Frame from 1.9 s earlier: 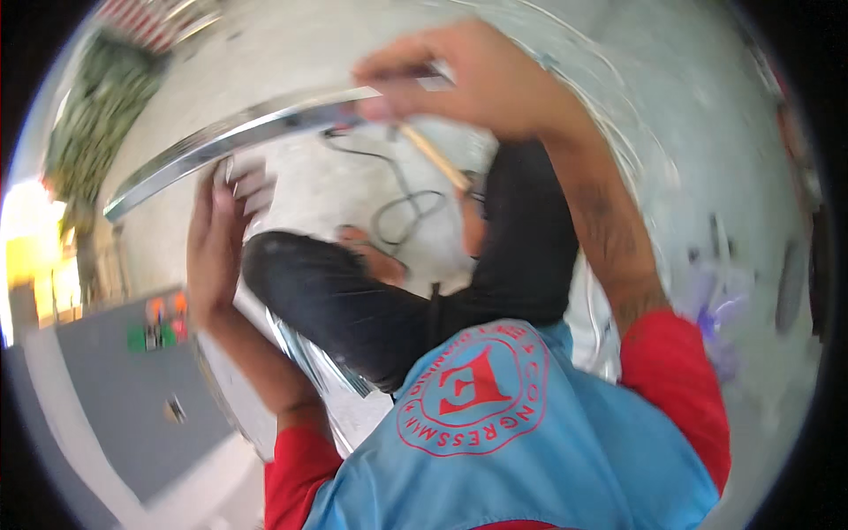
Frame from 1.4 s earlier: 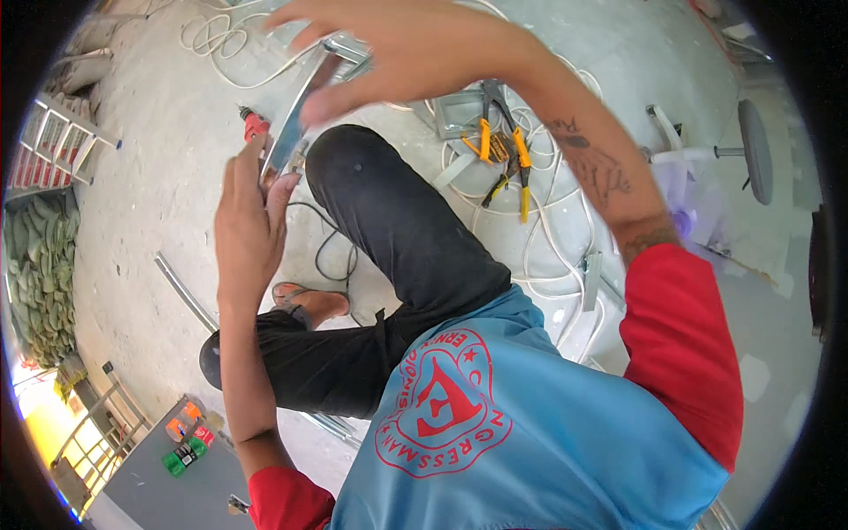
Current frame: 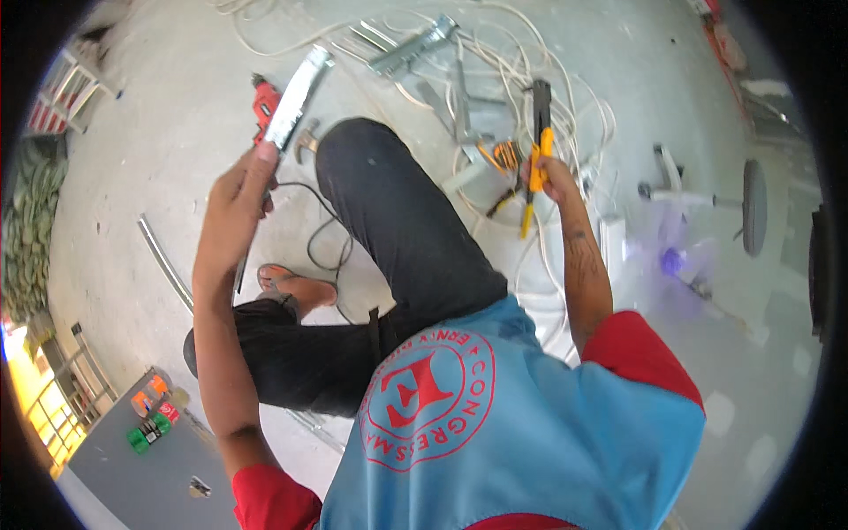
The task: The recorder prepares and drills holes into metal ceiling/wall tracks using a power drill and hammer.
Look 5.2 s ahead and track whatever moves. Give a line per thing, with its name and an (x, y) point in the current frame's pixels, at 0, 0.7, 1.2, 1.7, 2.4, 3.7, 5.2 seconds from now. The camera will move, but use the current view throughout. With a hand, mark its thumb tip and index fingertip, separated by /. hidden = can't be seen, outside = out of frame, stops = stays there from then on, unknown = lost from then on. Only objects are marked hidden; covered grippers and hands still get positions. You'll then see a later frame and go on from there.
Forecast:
short silver metal channel: (272, 146) (289, 129) (246, 160) (214, 190) (203, 205) (201, 210) (199, 226)
yellow-handled tin snips: (517, 205) (536, 203) (550, 180) (314, 269) (287, 230) (268, 229) (276, 232)
orange-handled hand riveter: (539, 135) (514, 146) stops
left hand: (268, 138)/(282, 180) (277, 145)/(269, 139) (268, 152)/(230, 116) (218, 174)/(224, 165) (214, 197)/(204, 172) (209, 197)/(213, 169) (207, 221)/(197, 189)
right hand: (534, 157)/(528, 159) (493, 202)/(527, 207) (540, 207)/(532, 186) (371, 279)/(349, 207) (349, 237)/(337, 198) (346, 228)/(345, 203) (356, 217)/(357, 194)

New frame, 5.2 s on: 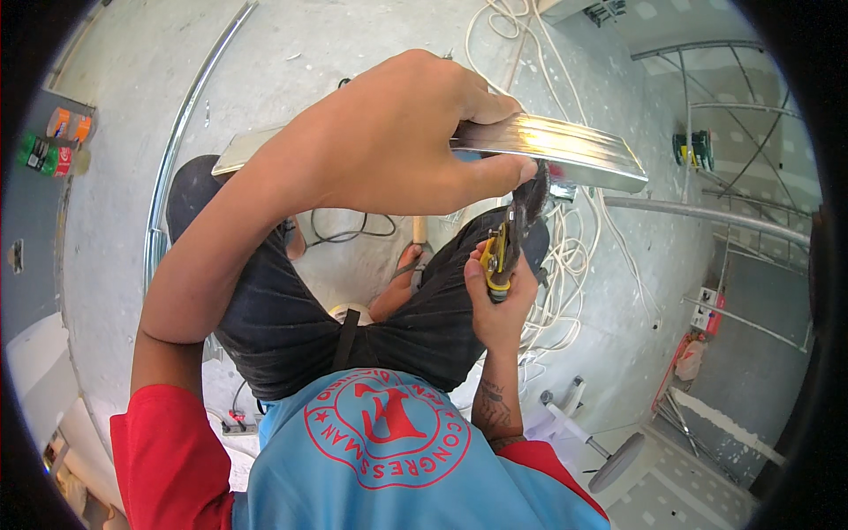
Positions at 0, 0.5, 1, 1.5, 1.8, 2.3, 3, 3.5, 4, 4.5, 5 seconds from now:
short silver metal channel: (461, 138) (468, 154) (472, 151) (508, 135) (417, 129) (436, 160) (425, 174) (427, 176) (424, 186) (431, 188) (424, 184)
yellow-handled tin snips: (510, 238) (513, 246) (518, 245) (561, 231) (499, 241) (430, 289) (420, 282) (425, 278) (428, 280) stops
left hand: (506, 168)/(495, 123) (499, 188)/(509, 127) (501, 193)/(518, 123) (441, 22)/(416, 66) (478, 33)/(451, 38) (572, 144)/(536, 114) (563, 153)/(553, 142) (561, 163)/(546, 147) (558, 161)/(544, 137) (558, 159)/(538, 110) (539, 146)/(516, 106)
right hand: (468, 258)/(483, 245) (475, 257)/(493, 269) (481, 251)/(499, 267) (553, 217)/(581, 220) (505, 253)/(551, 232) (406, 346)/(409, 301) (389, 338)/(396, 283) (395, 331)/(404, 298) (399, 325)/(408, 304) (403, 316)/(427, 309) (407, 317)/(430, 312)

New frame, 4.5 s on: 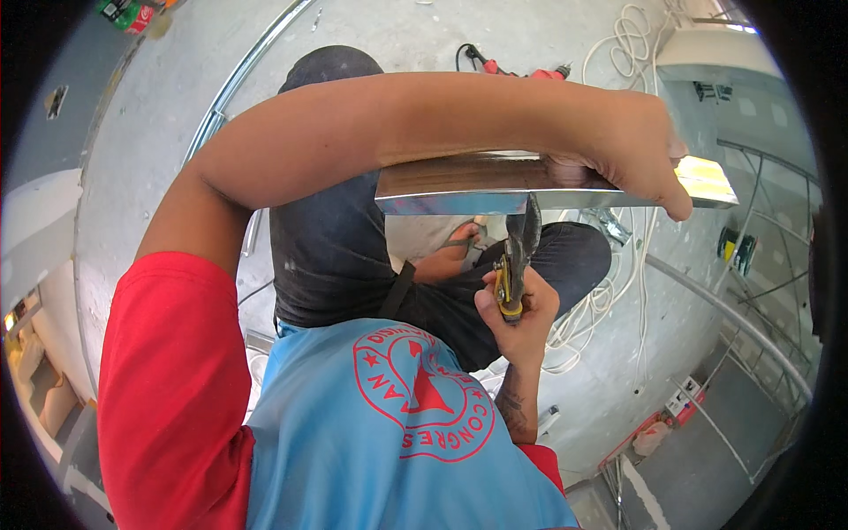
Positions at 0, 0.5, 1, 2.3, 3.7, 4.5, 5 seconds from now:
short silver metal channel: (559, 185) (555, 179) (555, 50) (563, 139) (603, 193) (594, 210) (609, 211)
yellow-handled tin snips: (515, 262) (515, 261) (569, 327) hidden hidden hidden hidden
left hand: (679, 218)/(667, 167) (668, 200)/(654, 155) outside (653, 200)/(704, 173) (596, 170)/(624, 184) (601, 196)/(630, 194) (595, 192)/(653, 216)
right hand: (476, 288)/(497, 290) (476, 291)/(498, 294) (551, 323)/(556, 328) (621, 246)/(628, 232) (648, 260)/(665, 261) (652, 263)/(667, 266) (651, 274)/(676, 274)

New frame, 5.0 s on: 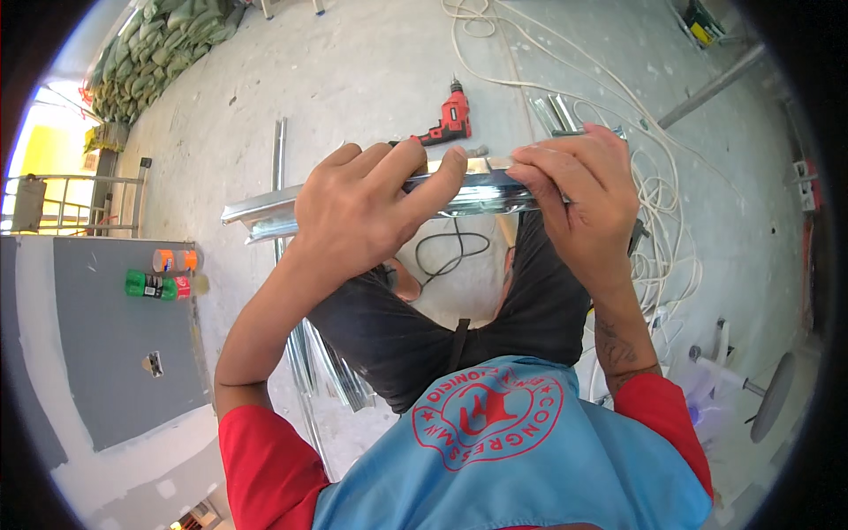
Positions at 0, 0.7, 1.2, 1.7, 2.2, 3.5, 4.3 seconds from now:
short silver metal channel: (427, 195) (440, 191) (421, 180) (430, 179) (421, 167) (466, 166) (367, 210)
wooden-handled claw hammer: (504, 228) (504, 228) (504, 228) (504, 228) (504, 228) (504, 228) (503, 196)
left hand: (426, 189)/(455, 157) (433, 186)/(434, 171) (409, 171)/(416, 157) (410, 206)/(415, 167) (383, 175)/(380, 144) (413, 228)/(404, 193) (375, 220)/(355, 211)
right hand: (518, 176)/(530, 151) (529, 182)/(532, 161) (513, 221)/(507, 174) (539, 214)/(540, 164) (506, 231)/(524, 130) (543, 129)/(525, 122) (497, 213)/(515, 207)

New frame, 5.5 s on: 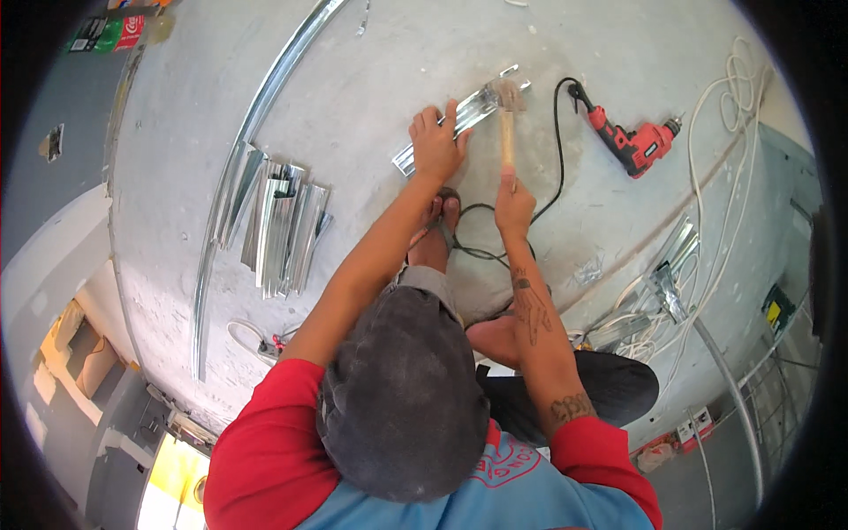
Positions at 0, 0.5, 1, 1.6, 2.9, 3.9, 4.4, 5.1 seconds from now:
short silver metal channel: hidden (467, 118) (463, 118) (476, 114) (644, 521) outside outside outside
wooden-handled claw hammer: (507, 143) (523, 160) (518, 139) (575, 204) outside stops
right hand: (507, 167)/(504, 186) (515, 172)/(510, 188) (518, 164)/(520, 184) (559, 218)/(550, 232) (645, 514)/(655, 525) outside outside (612, 501)/outside

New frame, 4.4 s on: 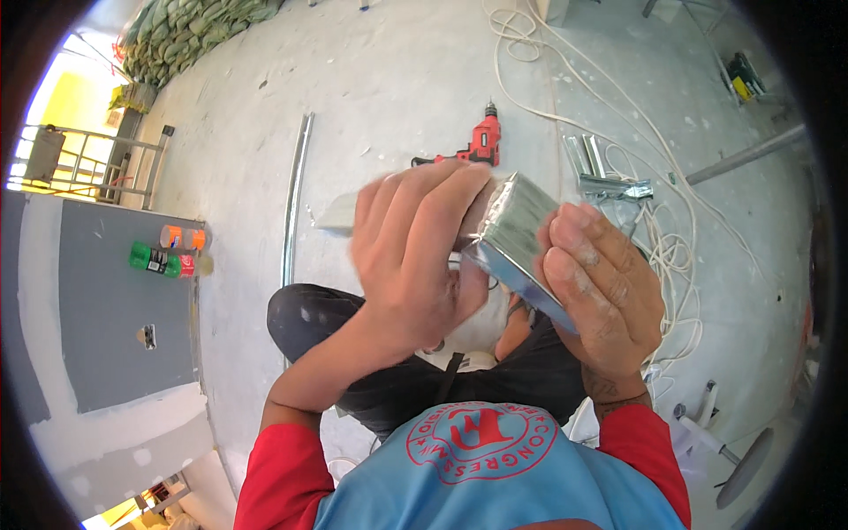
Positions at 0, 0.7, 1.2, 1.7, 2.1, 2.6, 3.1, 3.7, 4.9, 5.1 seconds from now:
short silver metal channel: (470, 219) (432, 201) (421, 218) (428, 202) (423, 210) (380, 212) (379, 226) stops
wooden-handled claw hammer: (497, 280) (497, 280) (497, 280) (497, 280) (497, 280) (497, 280) (497, 280) (434, 215) (373, 221) (379, 213)
left hand: (467, 233)/(477, 169) (474, 248)/(438, 154) (480, 258)/(427, 178) (483, 235)/(463, 158) (475, 225)/(465, 165) (381, 218)/(373, 210) (402, 229)/(381, 213) (413, 233)/(388, 215) stops
right hand: (539, 266)/(553, 251) (481, 263)/(505, 211) (495, 253)/(494, 175) (492, 236)/(500, 160) (488, 234)/(493, 163) (415, 221)/(417, 213) (410, 230)/(414, 227) (484, 241)/(502, 239) (429, 227)/(445, 240) (438, 226)/(452, 239)

